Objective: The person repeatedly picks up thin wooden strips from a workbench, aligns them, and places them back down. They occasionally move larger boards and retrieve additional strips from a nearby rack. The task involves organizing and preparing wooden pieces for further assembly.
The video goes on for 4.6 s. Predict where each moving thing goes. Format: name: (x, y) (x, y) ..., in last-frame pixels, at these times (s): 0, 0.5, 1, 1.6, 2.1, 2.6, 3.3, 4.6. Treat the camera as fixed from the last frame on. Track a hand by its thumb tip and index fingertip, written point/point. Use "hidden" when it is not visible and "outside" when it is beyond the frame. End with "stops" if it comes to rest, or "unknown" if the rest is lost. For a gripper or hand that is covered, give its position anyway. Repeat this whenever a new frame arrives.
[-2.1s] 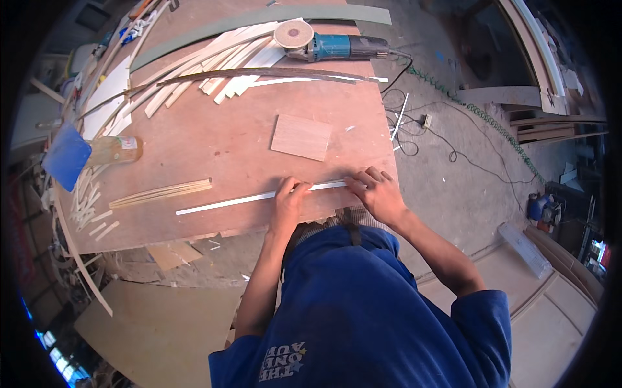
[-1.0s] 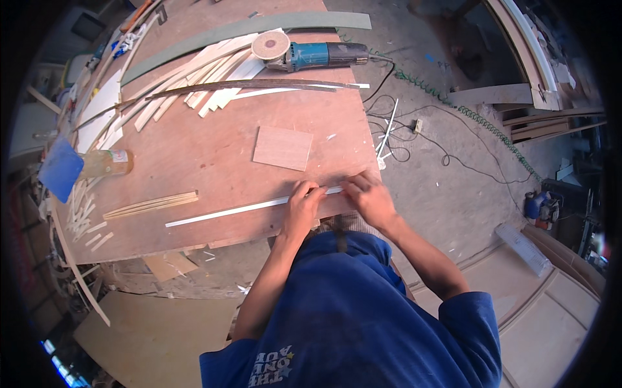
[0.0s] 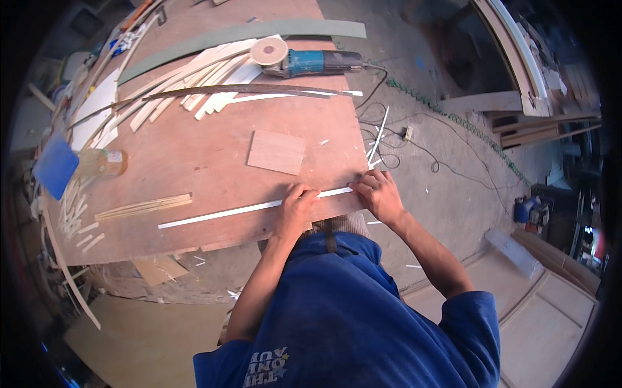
white-faced wooden strip: (257, 207) (268, 202) (244, 205) (251, 196) (269, 193) (259, 190) (241, 197) (247, 203)
rectangular plywood block: (276, 152) (284, 149) (259, 168) (243, 209) (484, 186) (307, 202) (228, 210) (230, 208)
left hand: (314, 202)/(318, 191) (320, 201)/(325, 186) (216, 216)/(184, 228) (205, 205)/(181, 236) (193, 205)/(173, 234) (197, 204)/(176, 234) (197, 212)/(184, 233) (204, 219)/(189, 210)
right hand: (360, 196)/(353, 185) (318, 165)/(315, 143) (266, 190)/(247, 147) (258, 224)/(225, 197) (480, 189)/(466, 164) (321, 219)/(289, 189) (239, 226)/(209, 200) (241, 224)/(211, 200)

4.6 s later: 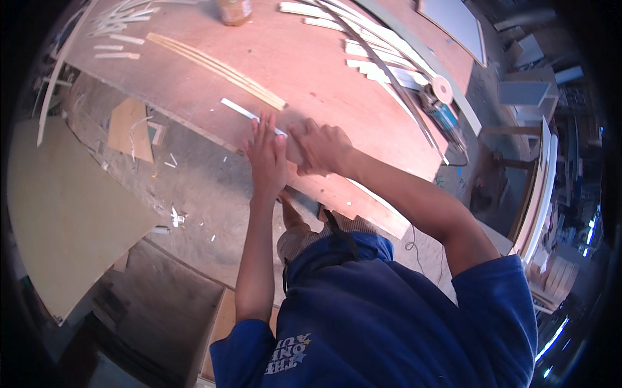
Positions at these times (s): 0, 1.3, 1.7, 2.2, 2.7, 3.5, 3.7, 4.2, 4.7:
white-faced wooden strip: (319, 157) (254, 85) (234, 42) stops
rectangular plywood block: (299, 147) (389, 150) stops
thin bare wooden strip: hidden hidden hidden hidden (204, 69) (263, 100) (277, 110) (290, 118) (290, 118)
bundle of thin wooden strips: (220, 68) (220, 68) (220, 68) (200, 62) (191, 65) (172, 64) (174, 65) stops
left hand: (282, 137)/(267, 116) (241, 107)/(240, 82) (239, 115)/(230, 89) (236, 123)/(224, 101) (247, 97)/(256, 102) (205, 88)/(200, 90) (202, 88)/(197, 91) (188, 93)/(175, 91) (325, 143)/(313, 119)
right hand: (304, 169)/(295, 127) (342, 157)/(341, 144) (302, 82)/(301, 70) (262, 100)/(268, 91) (259, 101)/(262, 97) (348, 167)/(350, 157) (359, 176)/(361, 166) (359, 184)/(368, 166) (407, 122)/(407, 113)

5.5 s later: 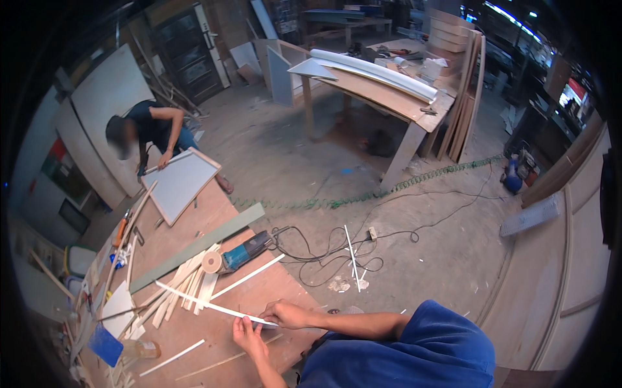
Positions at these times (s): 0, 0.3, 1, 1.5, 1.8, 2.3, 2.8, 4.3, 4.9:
white laminate strip with brown back: (216, 307) (201, 312) (197, 333) (196, 322) (195, 324) (198, 332) (194, 320) (143, 344) (167, 336)
dark brown laminate strip: hidden hidden (204, 330) (199, 321) (195, 323) (198, 333) (196, 320) (136, 337) outside
left hand: (245, 318)/(240, 314) (243, 324)/(238, 319) (242, 338)/(236, 333) (242, 343)/(237, 337) (239, 343)/(237, 341) (232, 342)/(231, 339) (235, 342)/(232, 339) (106, 325)/(106, 320) unknown
right hand: (266, 323)/(258, 318) (263, 331)/(256, 327) (257, 346)/(258, 342) (259, 347)/(265, 352) (258, 346)/(264, 349) (253, 341)/(260, 344) (224, 327)/(226, 327) (91, 299)/(96, 300) (124, 253)/(123, 258)

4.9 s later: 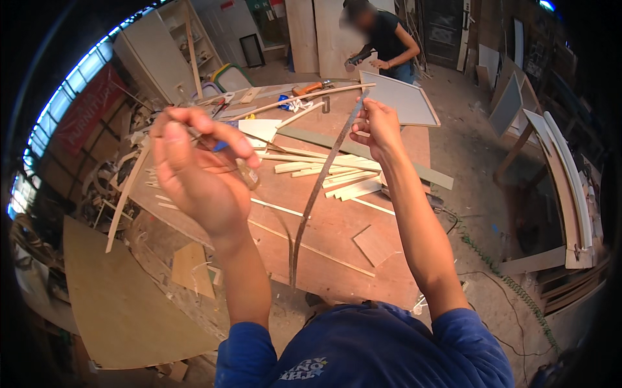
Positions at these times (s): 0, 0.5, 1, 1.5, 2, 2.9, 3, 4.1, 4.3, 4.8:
white laminate strip with brown back: (319, 184) (321, 158) (320, 190) hidden hidden (294, 249) (296, 253) (304, 256) (311, 258) (298, 280)
dark brown laminate strip: (258, 194) (132, 187) (187, 179) (347, 197) (358, 211) stops
left hand: (169, 127)/(187, 109) (32, 221)/(36, 226) (84, 186)/(83, 190) (301, 177)/(303, 175) (317, 194)/(313, 190) (237, 219)/(235, 220) (238, 220)/(235, 220) (242, 222)/(244, 221) (235, 225)/(235, 225) (233, 215)/(236, 209)
right hand: (365, 100)/(355, 101) (416, 123)/(412, 125) (493, 151)/(490, 150) (585, 248)/(585, 239) (555, 229)/(550, 219) (362, 280)/(359, 276) (369, 283)/(366, 280) (394, 293)/(391, 294) (413, 307)/(410, 305) (376, 302)/(353, 309)

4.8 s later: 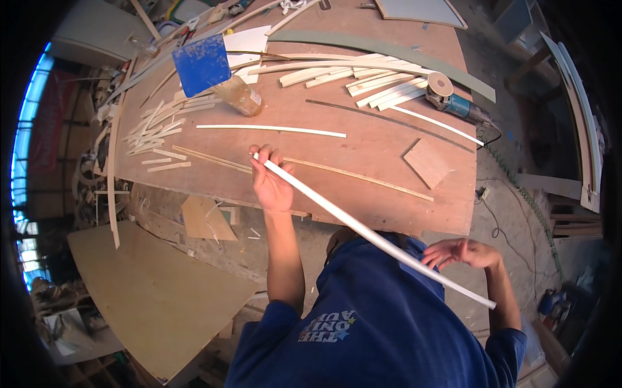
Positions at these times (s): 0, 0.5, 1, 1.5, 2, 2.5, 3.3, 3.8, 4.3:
thin bare wooden strip: (345, 173) (345, 173) (336, 173) (384, 198) (412, 207) (406, 203) (406, 203) (401, 196) (409, 202)
white laminate strip with brown back: (371, 236) (408, 170) (537, 144) (533, 169) (496, 174) (447, 183) (415, 182) (414, 200) (403, 201)
left hand: (252, 163)/(254, 153) (272, 162)/(263, 135) (325, 180)/(334, 163) (406, 205)/(412, 198) (420, 197)/(424, 191) (319, 169)/(325, 173) (320, 172)/(328, 176) (323, 196)/(315, 187) (332, 196)/(324, 190)
right hand: (462, 250)/(426, 252) (473, 240)/(465, 234) (533, 144)/(527, 136) (528, 166)/(525, 161) (482, 173)/(484, 170) (456, 181)/(458, 177) (408, 195)/(409, 160) (386, 196)/(385, 187) (382, 200)/(381, 193)

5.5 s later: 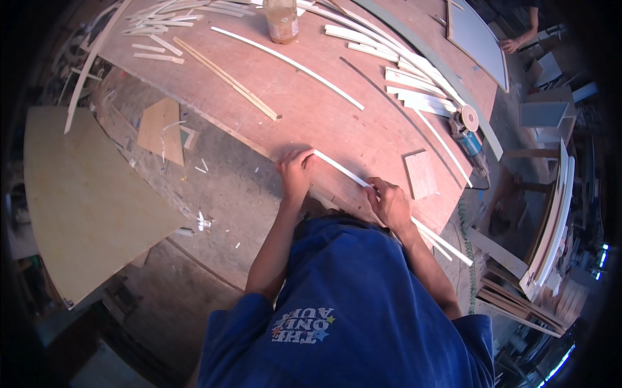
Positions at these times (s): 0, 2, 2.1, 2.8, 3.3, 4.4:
left hand: (314, 157)/(312, 151) (311, 163)/(309, 157) (311, 163)/(309, 158) (328, 166)/(334, 149) (326, 168)/(330, 162) (337, 172)/(346, 163)
right hand: (367, 189)/(369, 181) (340, 177)/(343, 176) (339, 177)/(343, 176) (340, 176)/(342, 171) (340, 177)/(342, 172) (350, 178)/(352, 174)

